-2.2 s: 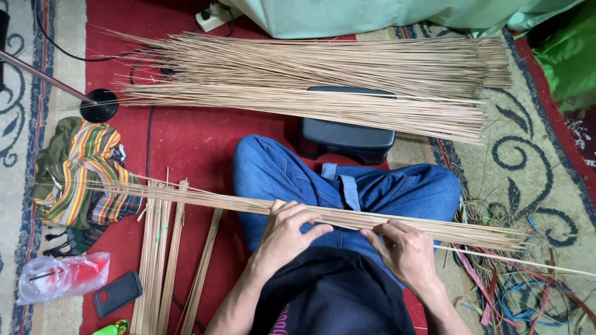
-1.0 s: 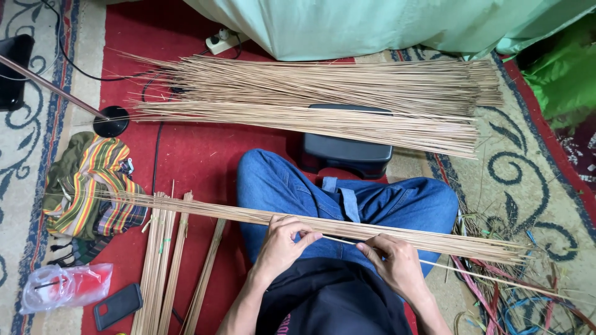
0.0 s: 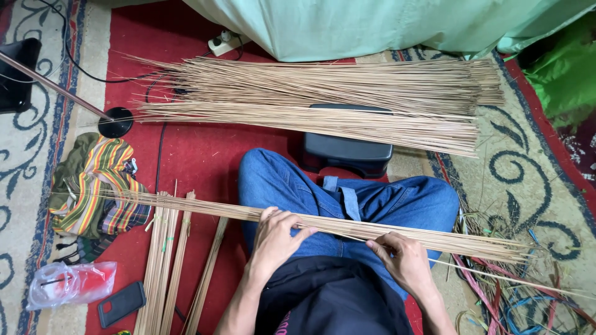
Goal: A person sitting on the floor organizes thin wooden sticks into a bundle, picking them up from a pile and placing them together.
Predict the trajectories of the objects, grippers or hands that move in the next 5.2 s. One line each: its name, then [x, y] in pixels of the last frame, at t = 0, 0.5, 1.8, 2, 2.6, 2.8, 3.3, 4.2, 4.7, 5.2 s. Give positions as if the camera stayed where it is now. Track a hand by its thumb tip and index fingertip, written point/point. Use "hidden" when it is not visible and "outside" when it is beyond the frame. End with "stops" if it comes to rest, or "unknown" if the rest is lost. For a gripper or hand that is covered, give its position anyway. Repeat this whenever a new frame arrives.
single thin wooden stick: [382, 245] [371, 247] [364, 241] [352, 240] [315, 237] [309, 239] [302, 236] [297, 231] stops
left hand: [316, 229]/[303, 226] [335, 241]/[326, 244] [302, 232]/[297, 233] [315, 241]/[307, 235] [307, 238]/[299, 238] [326, 244]/[317, 243] [323, 235]/[314, 238] [325, 232]/[315, 234] [335, 234]/[323, 234] [330, 233]/[322, 233]
right hand: [369, 245]/[377, 247] [357, 247]/[367, 249] [371, 245]/[376, 244] [369, 247]/[374, 245] [370, 245]/[376, 244] [362, 246]/[369, 247] [364, 244]/[375, 245] [369, 240]/[378, 241] [368, 241]/[376, 241] [359, 242]/[367, 239]

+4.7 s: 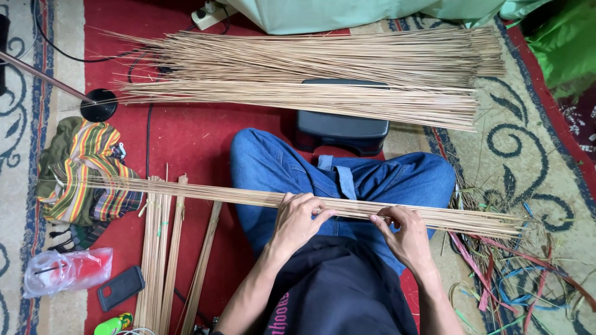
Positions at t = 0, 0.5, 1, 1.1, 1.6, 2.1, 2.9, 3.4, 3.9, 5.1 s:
single thin wooden stick: [298, 207] [299, 209] [299, 207] [299, 207] [298, 207] [296, 208] [271, 204] [272, 203] [287, 210] [283, 213]
left hand: [337, 213]/[324, 212] [331, 211]/[323, 211] [331, 210]/[322, 210] [330, 210]/[321, 210] [328, 211]/[319, 211] [324, 211]/[315, 212] [333, 216]/[323, 216] stops
right hand: [370, 218]/[378, 218] [360, 220]/[369, 216] [366, 216]/[369, 216] [368, 217]/[368, 218] [375, 218]/[368, 215] [372, 219]/[363, 215] [366, 232]/[369, 232] [377, 237]/[370, 234] [372, 231]/[371, 229] [370, 225]/[372, 225]

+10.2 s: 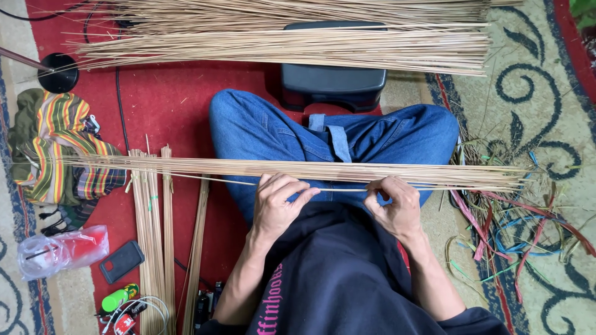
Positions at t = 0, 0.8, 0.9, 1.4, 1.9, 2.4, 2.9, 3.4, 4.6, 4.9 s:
single thin wooden stick: [264, 185] [264, 185] [264, 185] [265, 186] [267, 185] [264, 186] [262, 187] [262, 187] [247, 197] [250, 197]
left hand: [320, 188]/[311, 187] [317, 186]/[308, 187] [316, 186]/[308, 187] [316, 187]/[308, 189] [317, 187]/[310, 187] [320, 189]/[315, 189] [320, 189]/[314, 190] [320, 189]/[314, 190] [348, 200]/[345, 198] [345, 199]/[342, 198]
right hand: [372, 188]/[368, 191] [372, 187]/[364, 190] [370, 188]/[365, 190] [367, 189]/[365, 191] [369, 194]/[365, 192] [370, 189]/[368, 192] [367, 191]/[370, 193] [365, 191]/[369, 193] [357, 200]/[352, 200] [363, 197]/[353, 196]

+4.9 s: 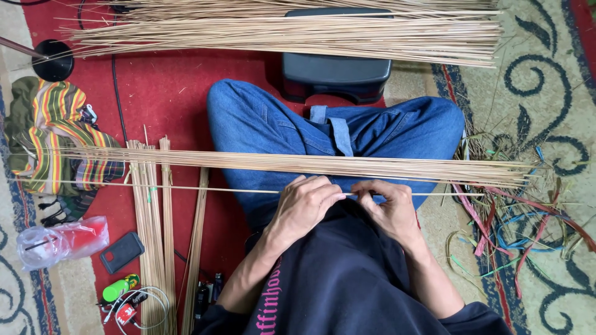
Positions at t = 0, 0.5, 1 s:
right hand: [362, 192]/[352, 190] [373, 172]/[377, 161] [357, 194]/[356, 192]

